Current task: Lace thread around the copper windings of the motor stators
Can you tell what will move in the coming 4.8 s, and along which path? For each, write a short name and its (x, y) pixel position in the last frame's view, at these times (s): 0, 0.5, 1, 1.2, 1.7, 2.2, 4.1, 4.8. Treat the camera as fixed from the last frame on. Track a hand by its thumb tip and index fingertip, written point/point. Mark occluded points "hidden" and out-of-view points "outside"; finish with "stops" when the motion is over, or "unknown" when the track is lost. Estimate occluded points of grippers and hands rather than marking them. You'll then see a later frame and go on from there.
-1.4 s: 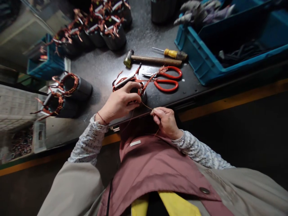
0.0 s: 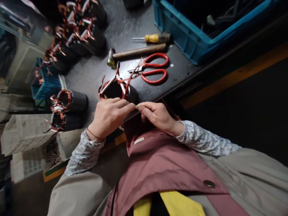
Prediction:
motor stator with copper windings: (120, 95) (123, 92) (122, 92) (122, 92) (120, 92) (109, 100) (117, 94) (118, 92)
lacing thread with wire needle: (135, 107) (134, 102) (132, 101) (132, 101) (126, 104) (152, 125) (192, 114) (137, 104)
left hand: (134, 107)/(135, 109) (116, 94)/(116, 97) (118, 93)/(120, 96) (119, 93)/(121, 96) (119, 96)/(121, 100) (144, 118)/(146, 123) (125, 104)/(122, 99) (125, 103)/(125, 99)
right hand: (137, 108)/(136, 113) (141, 104)/(140, 111) (137, 102)/(138, 111) (138, 102)/(139, 110) (128, 99)/(133, 108) (154, 151)/(160, 148) (214, 129)/(201, 116) (145, 112)/(145, 115)

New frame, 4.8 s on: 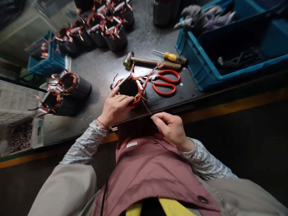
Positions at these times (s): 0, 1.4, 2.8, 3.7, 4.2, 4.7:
motor stator with copper windings: (130, 92) (127, 94) (128, 96) (132, 90) (134, 90) (136, 90)
lacing thread with wire needle: (147, 109) (135, 103) (154, 144) (151, 116) (151, 108) (148, 113)
left hand: (134, 105)/(134, 100) (121, 83)/(117, 91) (134, 113)/(132, 100) (133, 102)/(133, 97) (138, 99)/(138, 99) (128, 95)/(132, 95)
right hand: (154, 118)/(151, 121) (149, 113)/(146, 119) (182, 205)/(171, 195) unknown

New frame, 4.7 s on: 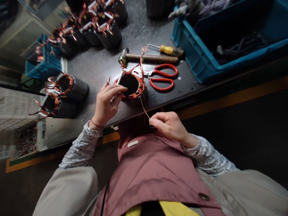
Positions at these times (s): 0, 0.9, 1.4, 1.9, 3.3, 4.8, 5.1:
motor stator with copper windings: (132, 88) (132, 87) (132, 87) (133, 88) (132, 89) (126, 90) (126, 90)
lacing thread with wire needle: (145, 110) (144, 111) (148, 110) (141, 109) (140, 104) (144, 107) (136, 108)
left hand: (123, 93)/(128, 92) (122, 89)/(127, 88) (140, 104)/(144, 106) (137, 99)/(140, 101) (125, 87)/(130, 87) (142, 116)/(146, 120) (143, 125)/(148, 129)
right hand: (149, 119)/(151, 127) (153, 112)/(156, 118) (153, 112)/(153, 118) (144, 110)/(142, 113) (146, 108)/(146, 116) (147, 126)/(143, 127) (139, 106)/(144, 116)

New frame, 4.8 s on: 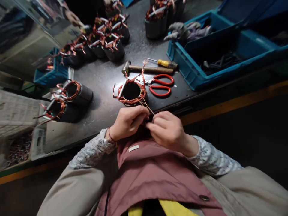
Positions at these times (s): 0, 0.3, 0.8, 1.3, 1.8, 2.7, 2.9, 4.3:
motor stator with copper windings: (132, 94) (132, 94) (133, 95) (135, 95) (138, 92) (139, 91) (139, 91) (137, 91)
lacing thread with wire needle: (148, 108) (140, 109) (160, 138) (175, 131) (150, 108) (152, 105) (150, 104) (145, 102)
left hand: (146, 115)/(150, 119) (146, 124)/(151, 127) (140, 104)/(137, 94) (137, 104)/(138, 93) (137, 103)/(139, 95) (133, 96)/(139, 94) (132, 95)/(139, 91) (148, 110)/(150, 115)
right hand: (150, 124)/(147, 126) (143, 108)/(147, 118) unknown

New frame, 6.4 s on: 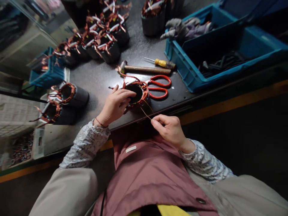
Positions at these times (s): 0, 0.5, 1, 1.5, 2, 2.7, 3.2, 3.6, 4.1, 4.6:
motor stator with copper windings: (136, 95) (137, 96) (135, 97) (133, 96) (132, 98) (136, 99) (135, 97) (130, 97) (134, 100) (133, 99)
lacing thread with wire needle: (146, 113) (142, 107) (141, 104) (144, 106) (144, 110) (144, 118) (139, 105) (135, 105) (143, 121) (144, 112)
left hand: (129, 98)/(135, 97) (134, 99)/(134, 103) (134, 90)/(133, 97) (141, 109)/(143, 113) (138, 113)/(138, 104) (134, 111)/(135, 98) (132, 108)/(134, 105) (127, 111)/(128, 106) (136, 117)/(137, 108) (133, 110)/(135, 108)
right hand: (153, 120)/(153, 128) (144, 111)/(142, 114) (140, 118)/(136, 117) (146, 107)/(146, 109) (149, 114)/(150, 119) (171, 124)/(152, 125) (144, 101)/(135, 96) (142, 100)/(135, 95) (141, 117)/(146, 120) (147, 120)/(142, 119)

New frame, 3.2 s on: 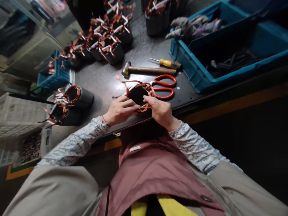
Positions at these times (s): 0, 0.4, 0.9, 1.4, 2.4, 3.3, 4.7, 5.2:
lacing thread with wire needle: (144, 106) (141, 106) (148, 123) (149, 113) (144, 119) (145, 106) (144, 109) (141, 111)
left hand: (137, 109)/(139, 106) (132, 113)/(133, 108) (142, 118)/(142, 110) (139, 112)/(140, 109) (134, 109)/(139, 102) (136, 101)/(135, 105) (142, 112)/(143, 115) (142, 120)/(144, 120)
right hand: (149, 103)/(140, 97) (148, 102)/(140, 96) (146, 118)/(151, 121) (153, 122)/(147, 120) (148, 124)/(149, 128) (145, 116)/(145, 112) (146, 112)/(146, 113) (139, 109)/(144, 116)

